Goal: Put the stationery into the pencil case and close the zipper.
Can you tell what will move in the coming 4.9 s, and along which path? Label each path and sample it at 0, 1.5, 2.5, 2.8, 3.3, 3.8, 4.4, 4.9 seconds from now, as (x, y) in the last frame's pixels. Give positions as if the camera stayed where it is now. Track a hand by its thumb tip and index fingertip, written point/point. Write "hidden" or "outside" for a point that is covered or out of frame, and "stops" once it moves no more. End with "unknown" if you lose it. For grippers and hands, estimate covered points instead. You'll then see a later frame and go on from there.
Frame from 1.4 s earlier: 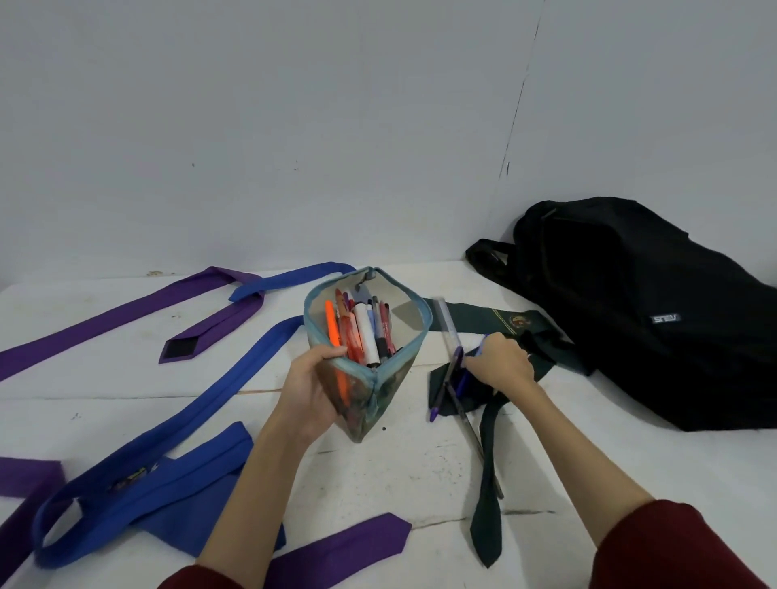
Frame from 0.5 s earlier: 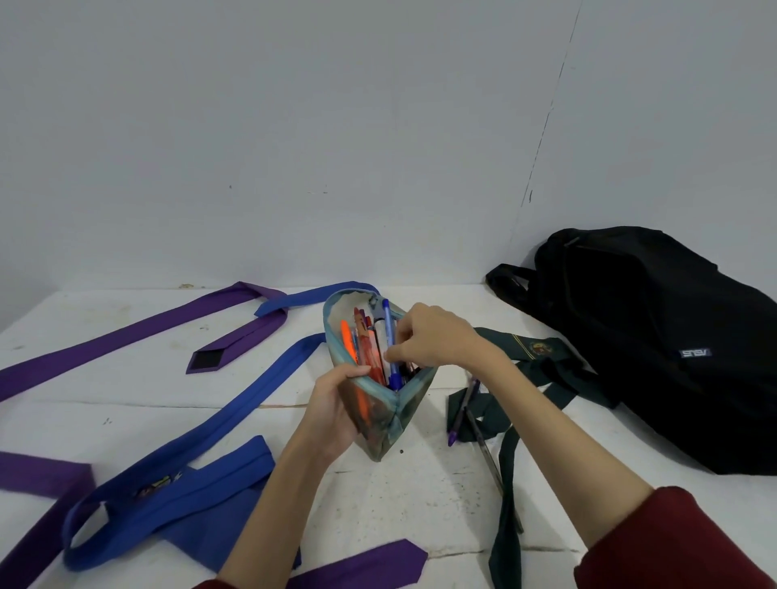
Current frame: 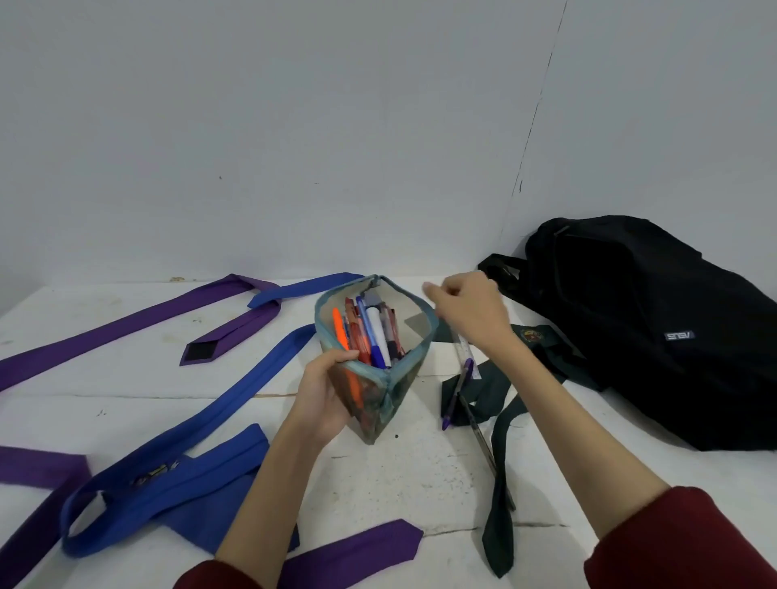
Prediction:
mesh pencil case with blue zipper: (375, 357) (364, 354) (384, 364) (355, 352) (349, 353) (374, 366) (404, 379) (400, 368)
purple-capped pen: (456, 395) (446, 402) (396, 333) (358, 325) (358, 325) hidden hidden hidden
clear plastic ruler: (467, 352) (467, 352) (467, 352) (461, 338) (425, 283) (384, 340) (418, 333) (450, 330)
left hand: (368, 356)/(375, 339) (355, 353)/(365, 338) (381, 361)/(382, 347) (345, 349)/(357, 339) (338, 349)/(348, 344) (367, 357)/(372, 351) (369, 325)/(371, 321) (363, 358)/(353, 357)
right hand: (427, 281)/(440, 314) (446, 377)/(458, 376) (398, 288)/(415, 311) (463, 325)/(475, 331) (428, 290)/(430, 296) (368, 315)/(382, 323) (452, 318)/(457, 326) (463, 328)/(453, 311)

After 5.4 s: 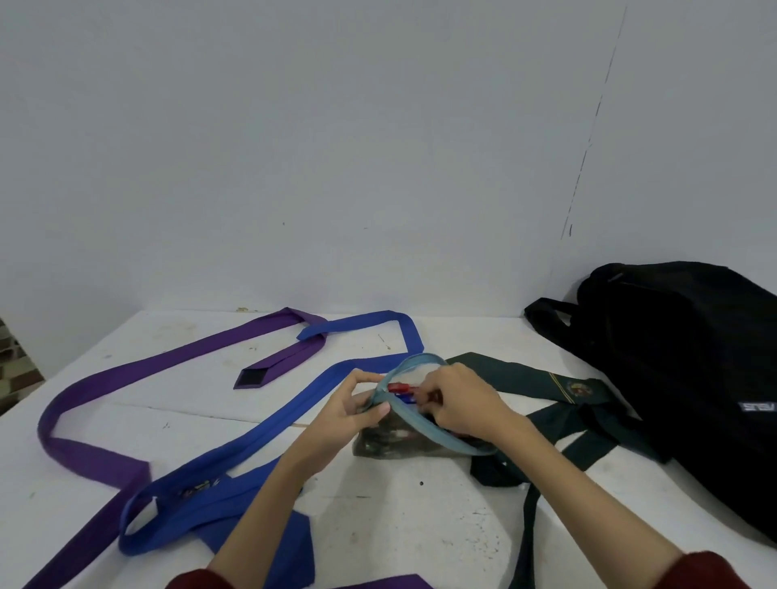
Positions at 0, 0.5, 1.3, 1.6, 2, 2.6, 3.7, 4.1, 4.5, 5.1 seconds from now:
mesh pencil case with blue zipper: (415, 417) (421, 417) (401, 419) (415, 420) (406, 417) (417, 418) (402, 437) (425, 432) (417, 417) (400, 414)
left hand: (394, 402)/(391, 379) (380, 392)/(379, 388) (384, 408)/(375, 380) (411, 443)/(409, 380) (397, 426)/(394, 366) (390, 428)/(396, 396) (358, 408)/(363, 409) (434, 477)/(419, 402) (411, 437)/(409, 393) (399, 422)/(400, 394)
right hand: (421, 397)/(415, 403) (372, 373)/(377, 383) (417, 425)/(407, 396) (419, 435)/(415, 407) (421, 388)/(416, 383) (426, 386)/(423, 369) (389, 396)/(403, 394) (451, 440)/(418, 369) (456, 397)/(451, 369) (405, 382)/(402, 376)

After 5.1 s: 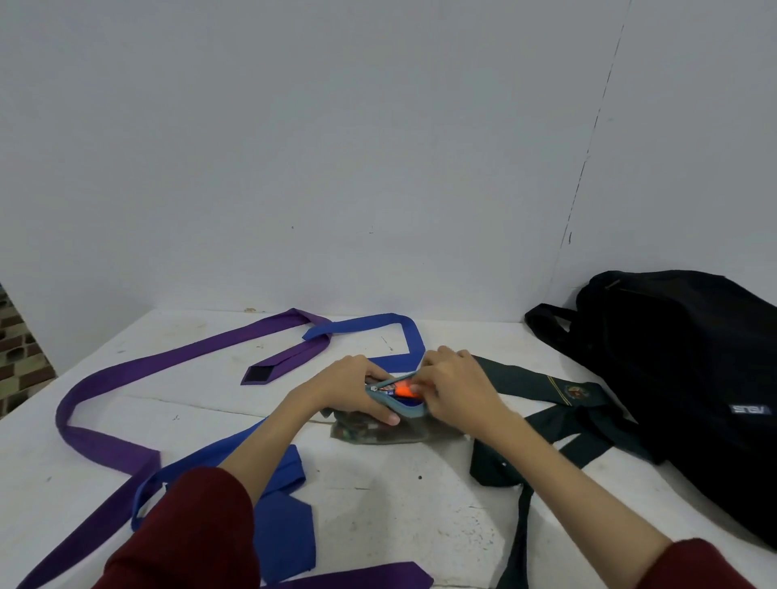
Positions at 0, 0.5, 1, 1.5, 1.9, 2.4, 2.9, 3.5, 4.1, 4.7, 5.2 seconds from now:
left hand: (399, 418)/(401, 392) (391, 414)/(397, 385) (363, 395)/(367, 385) (379, 424)/(378, 382) (401, 424)/(385, 399) (393, 412)/(394, 381) (394, 419)/(395, 389) (397, 408)/(397, 379) (360, 399)/(365, 378) (356, 386)/(358, 376) (357, 390)/(359, 378)
right hand: (406, 379)/(403, 374) (385, 381)/(390, 391) (362, 376)/(377, 377) (387, 399)/(393, 385) (389, 399)/(383, 381) (405, 408)/(398, 382) (388, 406)/(389, 404) (393, 407)/(406, 418) (359, 387)/(367, 387) (367, 395)/(358, 371) (375, 408)/(377, 398)

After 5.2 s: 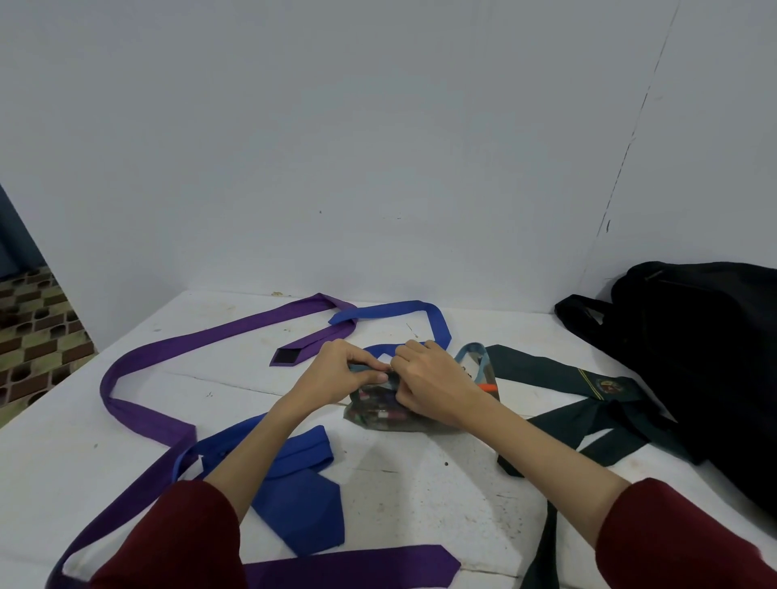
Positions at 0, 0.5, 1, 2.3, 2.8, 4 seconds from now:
mesh pencil case with blue zipper: (418, 397) (417, 399) (403, 394) (430, 399) stops
left hand: (385, 375)/(387, 363) (377, 370)/(380, 366) (442, 413)/(424, 378) (452, 418)/(444, 376) (458, 373)/(461, 368) (462, 419)/(457, 373)
right hand: (403, 393)/(405, 383) (466, 355)/(478, 362) (430, 355)/(437, 368) (471, 363)/(465, 360) (474, 365)/(476, 364) (511, 357)/(518, 359)

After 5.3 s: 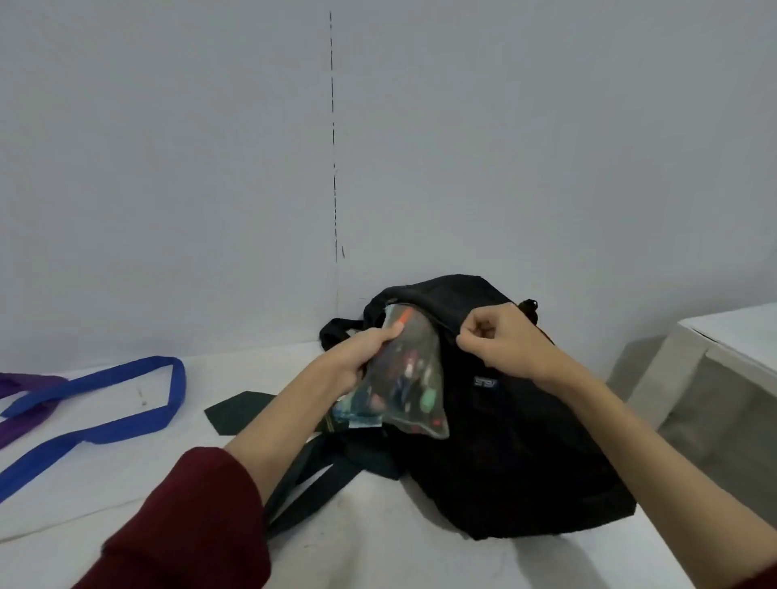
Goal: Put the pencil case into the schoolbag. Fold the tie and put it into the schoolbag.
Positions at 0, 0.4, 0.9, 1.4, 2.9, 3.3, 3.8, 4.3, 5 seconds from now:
mesh pencil case with blue zipper: (401, 373) (413, 338) hidden hidden hidden hidden hidden hidden hidden
dark green tie with crest: (318, 452) (318, 452) (318, 452) (302, 450) (116, 108) (173, 186) (225, 201) (221, 224) (226, 251)
black backpack: (492, 413) (561, 379) (552, 391) (543, 408) (95, 306) stops
left hand: (404, 325)/(411, 351) (398, 297)/(408, 308) (426, 355)/(444, 351) (334, 448)/(335, 445) outside/(94, 27) (100, 15)/(120, 47) (187, 117)/(200, 130) (191, 153)/(208, 129) (189, 159)/(204, 135)
right hand: (456, 340)/(468, 348) (453, 327)/(471, 337) (451, 349)/(462, 353) (410, 345)/(423, 355) (185, 72)/(192, 93) outside/(217, 36) outside (211, 25)/(234, 25) (178, 81)/(189, 67)

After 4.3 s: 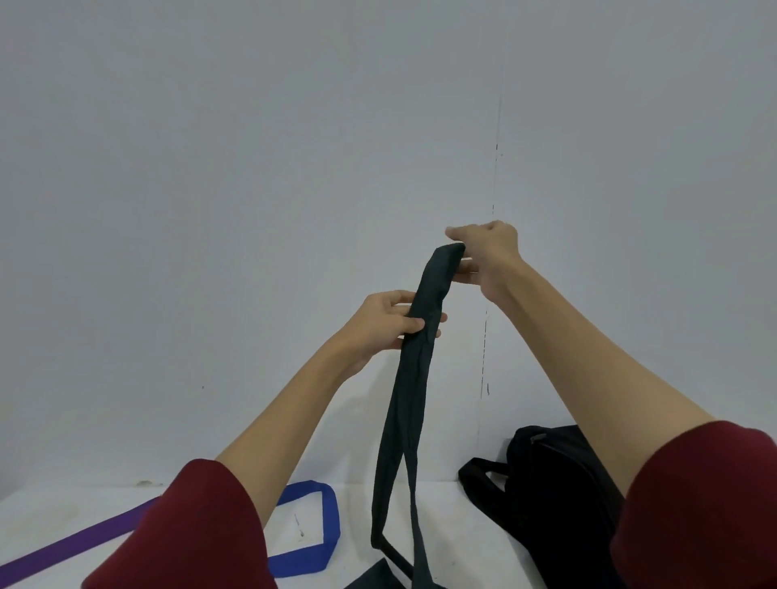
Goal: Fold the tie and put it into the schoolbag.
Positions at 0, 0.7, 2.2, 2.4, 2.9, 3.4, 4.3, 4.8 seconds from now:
dark green tie with crest: (413, 370) (418, 397) (444, 361) (384, 379) (386, 387) (415, 403) (413, 383) (380, 414)
left hand: (420, 324)/(428, 303) (415, 326)/(422, 306) (436, 315)/(454, 318) (425, 285)/(418, 297) (418, 280)/(436, 320) (442, 312)/(458, 323) (421, 315)/(430, 317) (382, 269)/(378, 278)
right hand: (445, 238)/(461, 236) (423, 276)/(433, 268) (436, 256)/(425, 190) (461, 265)/(422, 217) (443, 268)/(444, 287) (409, 253)/(427, 264) (433, 214)/(432, 225) (381, 318)/(393, 336)

